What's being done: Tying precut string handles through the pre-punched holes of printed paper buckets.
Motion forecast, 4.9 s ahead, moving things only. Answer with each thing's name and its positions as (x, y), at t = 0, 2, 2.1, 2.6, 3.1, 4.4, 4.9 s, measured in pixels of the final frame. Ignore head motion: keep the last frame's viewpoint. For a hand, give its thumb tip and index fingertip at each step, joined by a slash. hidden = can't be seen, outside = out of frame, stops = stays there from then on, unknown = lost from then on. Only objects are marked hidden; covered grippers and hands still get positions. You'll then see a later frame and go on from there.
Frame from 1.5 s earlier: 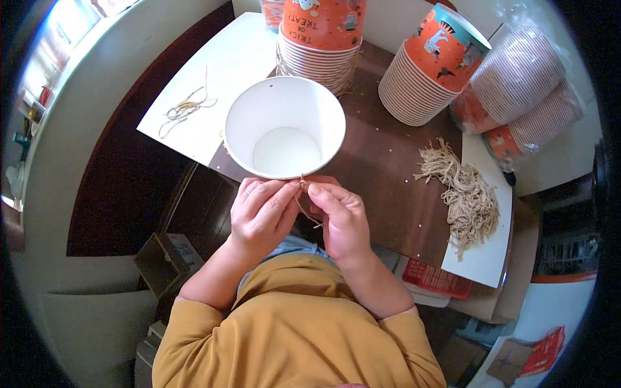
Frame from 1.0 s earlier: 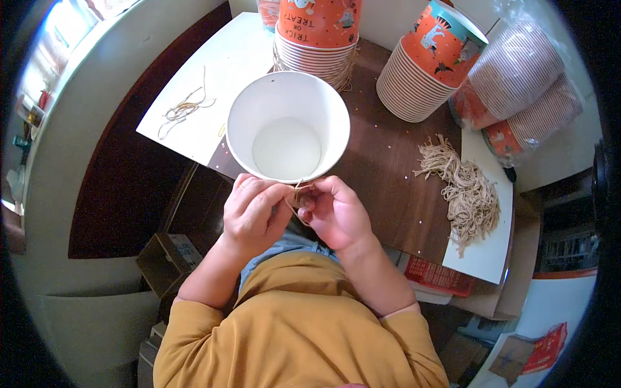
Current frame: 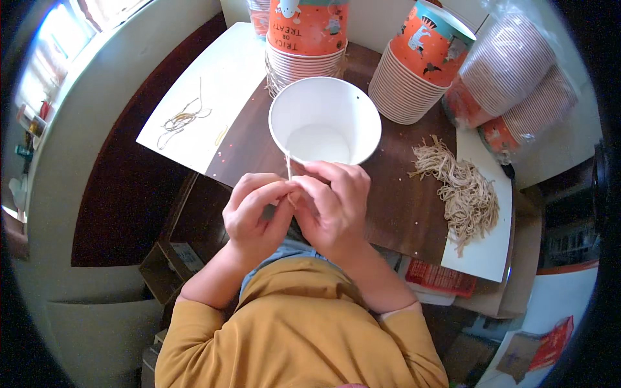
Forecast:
orange printed paper bucket: (324, 126) (345, 130) (346, 130) (349, 155) (349, 179) (351, 173) (361, 177)
beige string handle: (289, 173) (359, 181) (360, 181) (312, 173) (336, 142) (333, 159) (379, 186)
left hand: (290, 192)/(291, 182) (356, 177)/(354, 170) (355, 177)/(354, 172) (289, 119)/(300, 122) (353, 78)/(357, 85) (342, 119)/(340, 108) (310, 137)/(319, 135)
right hand: (296, 196)/(301, 180) (370, 176)/(377, 175) (371, 173)/(379, 175) (388, 188)/(396, 188) (385, 141)/(355, 124) (352, 109)/(335, 86) (336, 142)/(338, 146)

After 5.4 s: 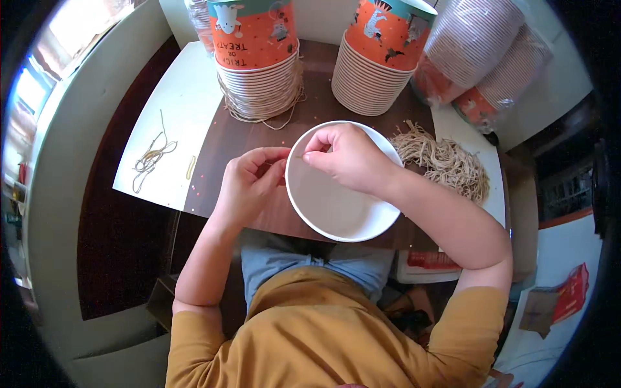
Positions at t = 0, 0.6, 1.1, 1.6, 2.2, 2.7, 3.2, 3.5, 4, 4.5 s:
orange printed paper bucket: (343, 186) (342, 187) (345, 177) (334, 160) (326, 176) (326, 160) (323, 164) (322, 165) (292, 152) (253, 149)
beige string handle: (303, 158) (298, 160) (313, 164) (321, 207) (287, 186) (310, 175) (299, 187) (310, 189) (289, 171) (253, 155)
left hand: (284, 161)/(289, 152) (285, 162)/(291, 152) (278, 176)/(274, 174) (277, 185)/(283, 193) (286, 200)/(293, 197) (281, 203)/(278, 198) (280, 210)/(274, 206) (278, 208)/(273, 205) (276, 215)/(275, 208) (254, 205)/(251, 202)
right hand: (306, 159)/(310, 163) (302, 158)/(306, 164) (301, 200)/(312, 155) (335, 220)/(337, 206) (299, 157)/(302, 138) (304, 218)/(305, 212) (297, 221)/(299, 200) (297, 221)/(296, 213) (296, 218)/(297, 209) (274, 205)/(273, 199)

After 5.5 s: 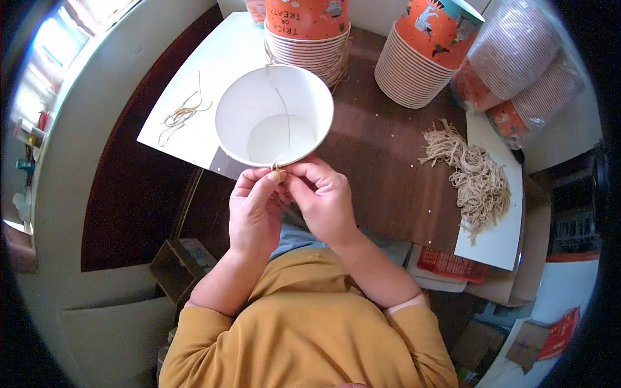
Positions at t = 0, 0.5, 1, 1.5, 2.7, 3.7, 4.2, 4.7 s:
orange printed paper bucket: (275, 117) (309, 105) (297, 106) (278, 115) (274, 113) stops
beige string handle: (287, 116) (344, 124) (305, 123) (275, 120) (269, 123) stops
left hand: (270, 173)/(266, 171) (273, 174)/(264, 174) (276, 168)/(271, 169) (286, 174)/(279, 166) (283, 177)/(276, 172) (285, 179)/(277, 174) (278, 180)/(277, 174) (285, 183)/(281, 174)
right hand: (288, 178)/(283, 169) (290, 169)/(281, 163) (299, 171)/(287, 161) (301, 166)/(291, 166) (294, 173)/(287, 170) (294, 170)/(286, 169) (296, 170)/(287, 166) (300, 170)/(291, 168)

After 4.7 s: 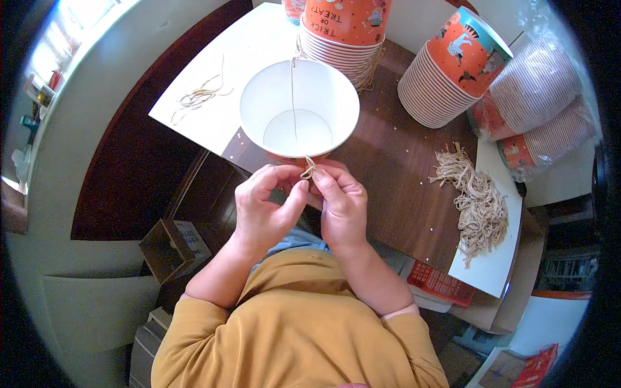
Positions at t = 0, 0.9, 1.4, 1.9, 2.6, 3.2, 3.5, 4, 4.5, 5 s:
orange printed paper bucket: (299, 112) (297, 108) (294, 109) (294, 109) (294, 112) (298, 109) (298, 111) (299, 113) (291, 113) (285, 113)
beige string handle: (295, 121) (295, 120) (293, 119) (291, 119) (291, 119) (293, 119) (292, 119) (291, 124) (280, 126) (279, 110)
left hand: (301, 181)/(298, 172) (298, 172)/(300, 176) (298, 174)/(299, 180) (294, 174)/(289, 168) (293, 181)/(291, 176) (303, 181)/(296, 162) (296, 169)/(295, 162) (292, 169)/(291, 179) (284, 170)/(289, 184) (277, 167)/(271, 181)
right hand: (317, 171)/(309, 167) (308, 173)/(306, 165) (309, 168)/(300, 167) (311, 167)/(301, 164) (307, 163)/(295, 163) (307, 165)/(300, 167) (311, 165)/(307, 171) (315, 162)/(305, 165) (316, 178)/(325, 160) (287, 185)/(292, 176)

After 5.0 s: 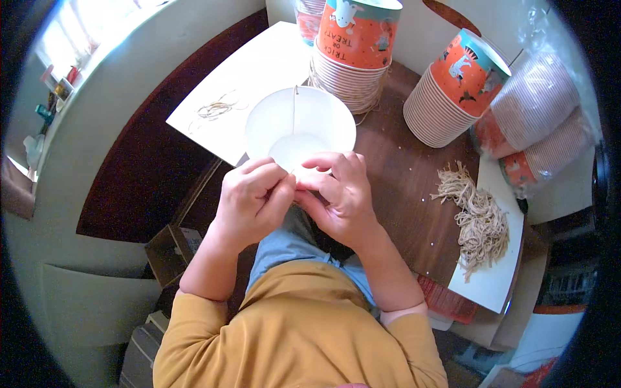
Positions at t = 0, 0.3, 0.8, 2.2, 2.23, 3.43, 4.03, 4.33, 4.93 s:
orange printed paper bucket: (300, 129) (301, 134) (302, 135) (328, 142) (329, 141) (360, 24) stops
beige string handle: (294, 126) (298, 135) (293, 134) (331, 141) (329, 139) hidden hidden hidden hidden
orange printed paper bucket: (469, 72) (469, 72) (469, 72) (469, 72) (469, 72) (469, 72) (469, 64) (527, 53) (379, 148)
left hand: (290, 177)/(284, 189) (292, 172)/(287, 177) (293, 175)/(287, 179) (275, 173)/(282, 188) (262, 165)/(274, 171) (352, 57)/(319, 16) (428, 329)/(478, 287) (494, 361)/(510, 333) (367, 195)/(378, 182)
right hand: (298, 195)/(303, 186) (297, 189)/(305, 181) (302, 188)/(308, 182) (366, 126)/(370, 114) (368, 120)/(370, 108) (380, 61)/(388, 45) (485, 52)/(493, 47) unknown

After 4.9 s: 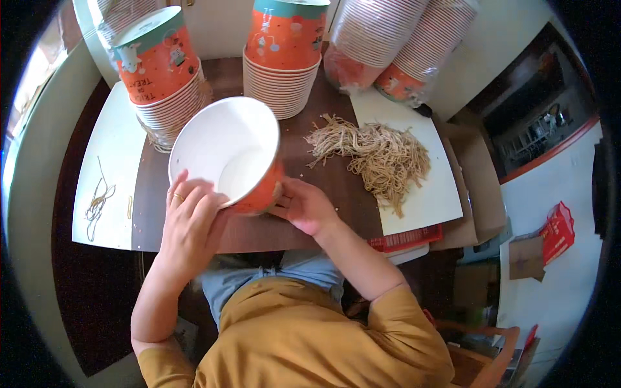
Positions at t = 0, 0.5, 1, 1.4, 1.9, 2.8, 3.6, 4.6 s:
orange printed paper bucket: (228, 157) (235, 175) (240, 175) (240, 175) (240, 180) (248, 173) (227, 158) (238, 157)
beige string handle: hidden hidden (286, 94) (232, 126) (205, 168) (268, 141) (220, 199) (214, 215)
left hand: (225, 217)/(223, 201) (230, 235)/(233, 216) (232, 160)/(225, 130) (201, 153)/(202, 148) (178, 171)/(179, 161) (185, 175)/(189, 165) (188, 198)/(202, 196) (212, 224)/(209, 219)
right hand: (292, 177)/(281, 173) (339, 124)/(345, 123) (294, 84)/(294, 87) (227, 108)/(217, 91) (208, 166)/(212, 165) (199, 164)/(201, 164) (234, 207)/(234, 200) (230, 215)/(222, 210)

